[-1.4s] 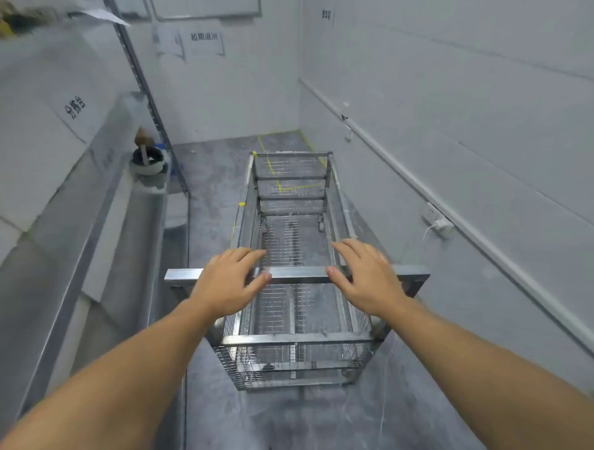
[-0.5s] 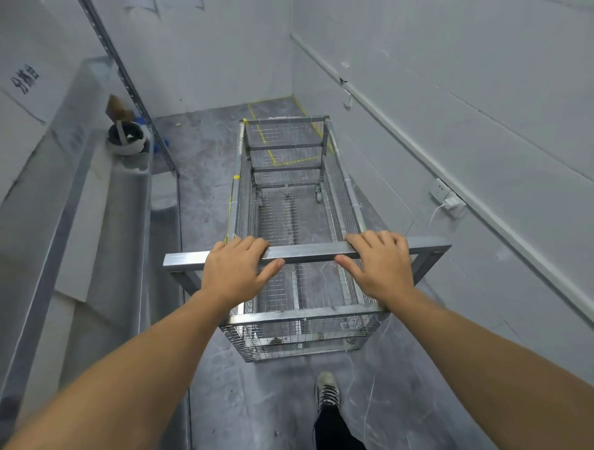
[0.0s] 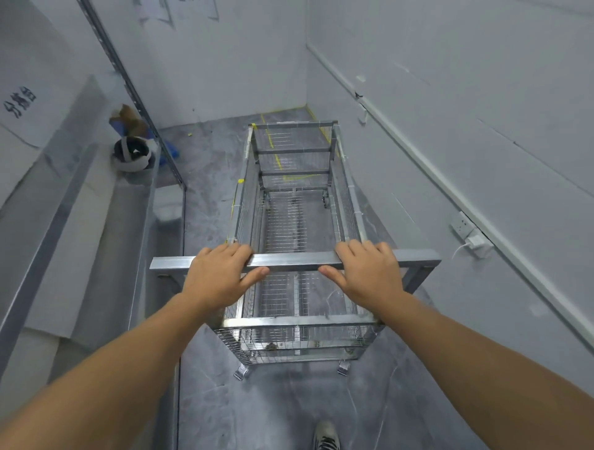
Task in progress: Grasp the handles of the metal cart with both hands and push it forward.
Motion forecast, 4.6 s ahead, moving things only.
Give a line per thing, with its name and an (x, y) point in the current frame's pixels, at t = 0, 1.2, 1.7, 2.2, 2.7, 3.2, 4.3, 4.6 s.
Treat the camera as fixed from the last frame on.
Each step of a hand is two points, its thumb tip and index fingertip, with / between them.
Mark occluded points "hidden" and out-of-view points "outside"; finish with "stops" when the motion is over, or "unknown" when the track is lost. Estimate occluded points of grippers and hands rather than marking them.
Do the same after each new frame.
metal wire cage cart: (295, 241) (274, 115) (284, 83) (289, 61) (287, 45) (290, 36) stops
left hand: (266, 267)/(248, 263) (261, 122)/(251, 126) (271, 87)/(263, 92) (279, 64)/(271, 70) (280, 48)/(272, 53) (279, 38)/(272, 45) (281, 34)/(274, 39) (283, 35)/(275, 39)
right hand: (323, 263)/(345, 257) (295, 121)/(310, 126) (299, 90)/(312, 93) (303, 66)/(314, 69) (301, 48)/(310, 53) (299, 40)/(307, 44) (300, 34)/(308, 37) (302, 35)/(310, 38)

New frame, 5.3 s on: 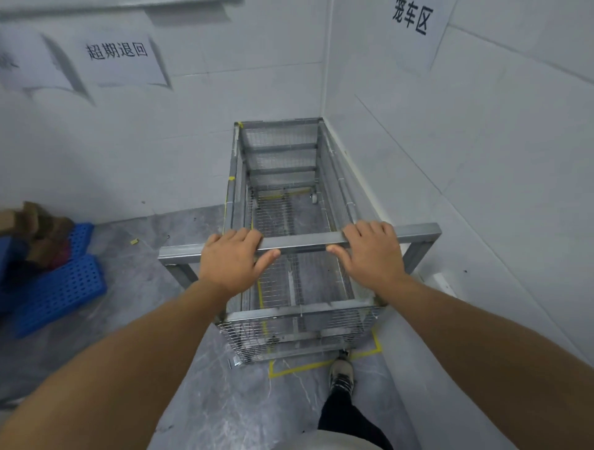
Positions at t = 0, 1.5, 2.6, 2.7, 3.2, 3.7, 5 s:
metal wire cage cart: (290, 240) (252, 242) (260, 237) (260, 238) (258, 238) (254, 236) (263, 239)
left hand: (277, 248)/(256, 247) (249, 255)/(237, 249) (225, 256)/(205, 251) stops
right hand: (332, 243)/(353, 239) (293, 251)/(313, 244) (285, 249)/(306, 244) stops

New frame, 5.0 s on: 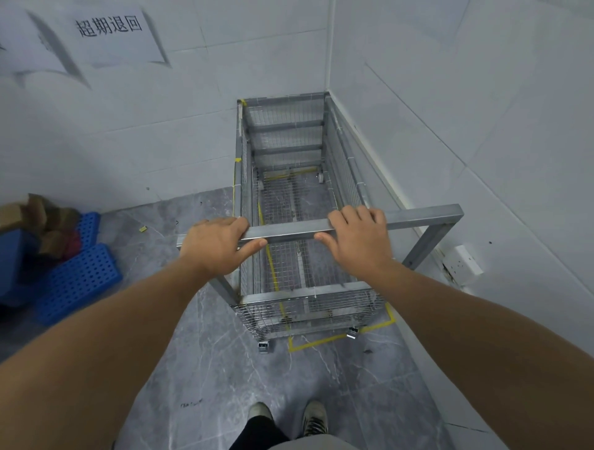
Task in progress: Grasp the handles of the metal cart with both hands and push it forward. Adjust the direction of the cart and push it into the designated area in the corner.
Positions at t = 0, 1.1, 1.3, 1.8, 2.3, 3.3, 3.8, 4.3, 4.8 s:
metal wire cage cart: (297, 221) (274, 228) (273, 230) (266, 223) (216, 211) (235, 201) (279, 198) (300, 202) (298, 207)
left hand: (263, 238)/(240, 236) (223, 235)/(223, 236) (230, 237)/(228, 235) (224, 236)/(231, 231) (213, 238)/(233, 224) (247, 235)/(263, 224) (296, 224)/(306, 211) (313, 218)/(320, 205) (321, 220)/(323, 206)
right hand: (320, 230)/(338, 224) (345, 225)/(363, 215) (338, 229)/(363, 210) (339, 223)/(362, 211) (298, 216)/(336, 223) (330, 209)/(372, 213) (365, 194)/(401, 197) (379, 190)/(416, 188) (375, 202)/(396, 194)

